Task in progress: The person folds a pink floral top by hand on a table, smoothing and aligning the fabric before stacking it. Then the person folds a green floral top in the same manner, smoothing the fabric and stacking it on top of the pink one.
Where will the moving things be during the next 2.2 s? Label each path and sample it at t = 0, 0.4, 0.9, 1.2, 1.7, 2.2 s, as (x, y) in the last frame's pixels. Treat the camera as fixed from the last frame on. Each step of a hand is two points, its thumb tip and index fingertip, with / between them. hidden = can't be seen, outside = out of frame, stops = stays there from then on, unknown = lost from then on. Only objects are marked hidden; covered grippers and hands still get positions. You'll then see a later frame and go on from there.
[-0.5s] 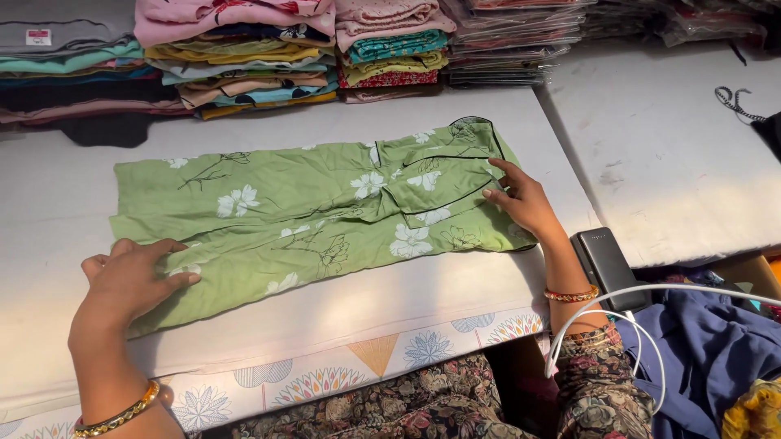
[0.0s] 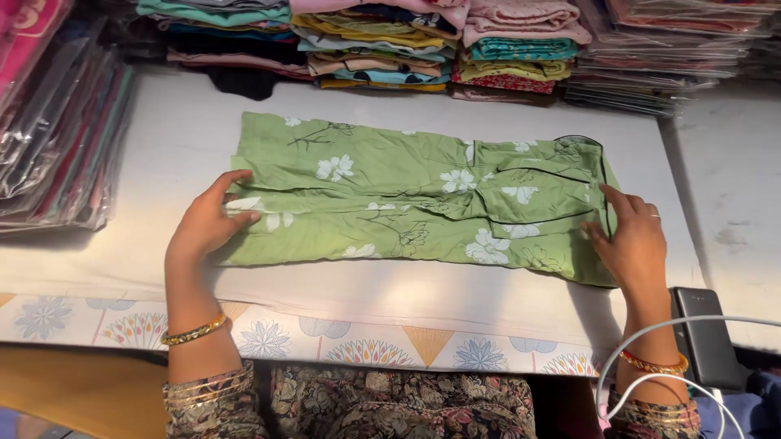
green floral top: (421, 199) (436, 192) stops
left hand: (260, 218)/(247, 172) (254, 225)/(231, 168) (236, 214)/(219, 183) (251, 215)/(239, 197) (245, 176)/(245, 174) (265, 173)/(238, 176)
right hand: (581, 227)/(599, 188) (547, 279)/(527, 248) (389, 236)/(359, 220) (285, 215)/(259, 198) (292, 195)/(260, 161) (271, 145)/(247, 126)

